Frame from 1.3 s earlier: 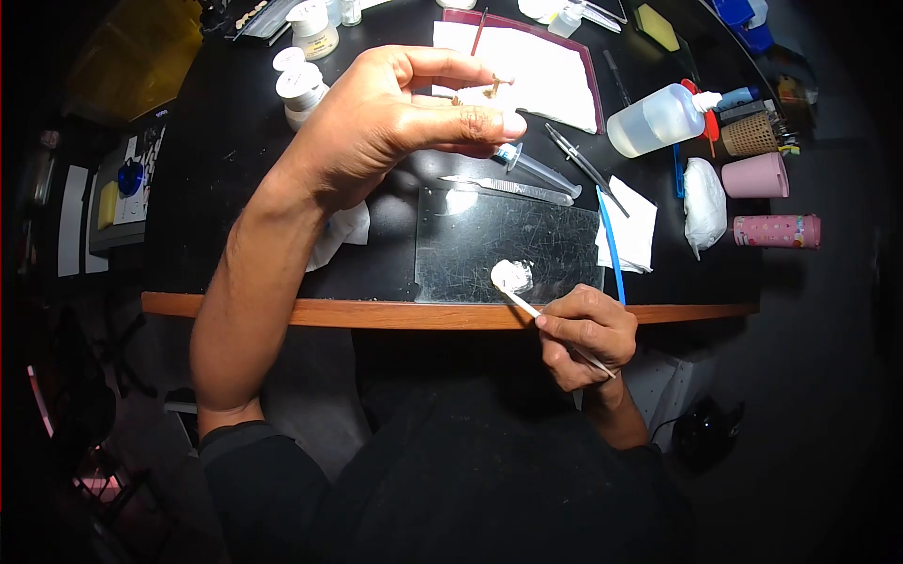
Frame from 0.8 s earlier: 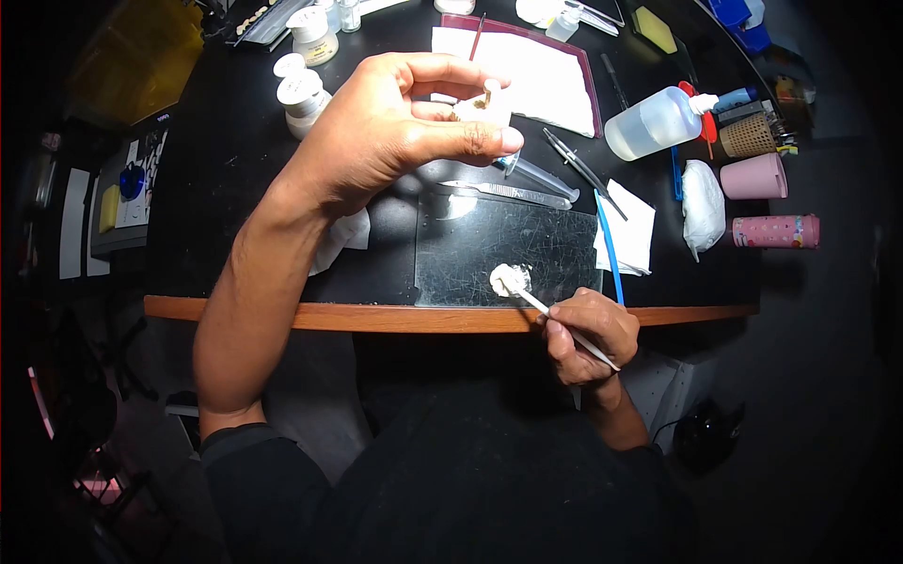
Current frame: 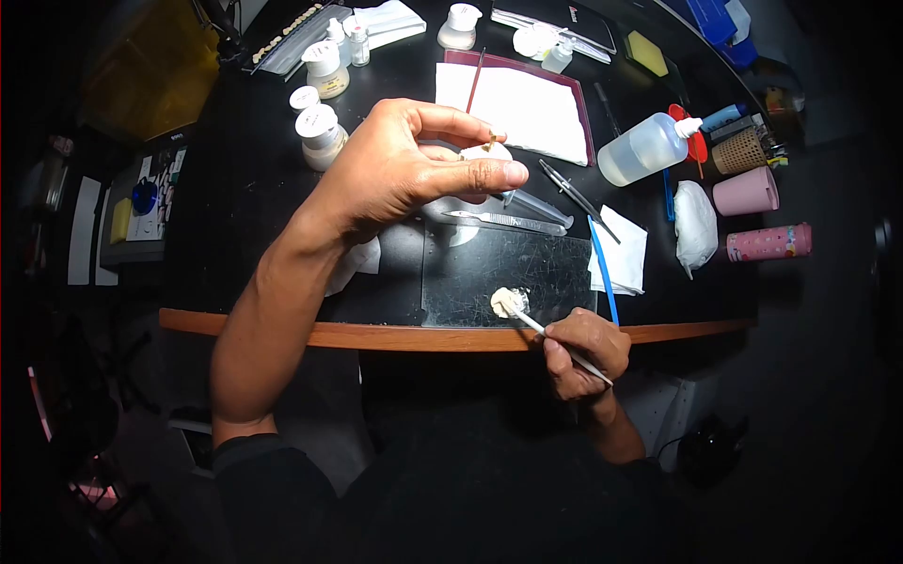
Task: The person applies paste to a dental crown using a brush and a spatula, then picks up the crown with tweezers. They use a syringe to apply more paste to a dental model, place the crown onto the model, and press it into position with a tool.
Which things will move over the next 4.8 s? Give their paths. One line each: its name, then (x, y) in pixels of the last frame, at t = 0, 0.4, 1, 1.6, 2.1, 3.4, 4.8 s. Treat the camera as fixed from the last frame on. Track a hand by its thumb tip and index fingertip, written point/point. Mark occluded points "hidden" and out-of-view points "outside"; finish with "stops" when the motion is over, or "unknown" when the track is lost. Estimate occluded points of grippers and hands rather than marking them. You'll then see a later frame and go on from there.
white dental model with crown: (487, 152) (485, 151) (486, 154) (493, 163) (504, 177) stops
white spatula tool: (559, 343) (558, 344) (559, 345) (624, 220) (587, 233) (571, 228) (571, 230)
left hand: (513, 181)/(500, 142) (510, 176)/(496, 144) (512, 182)/(495, 147) (525, 197)/(504, 155) (531, 214)/(514, 164) (536, 208)/(516, 162) (540, 202)/(515, 167)
right hand: (557, 336)/(550, 329) (557, 336)/(551, 329) (556, 337)/(553, 330) (593, 210)/(624, 201) (561, 229)/(599, 227) (547, 222)/(584, 223) (546, 227)/(582, 224)

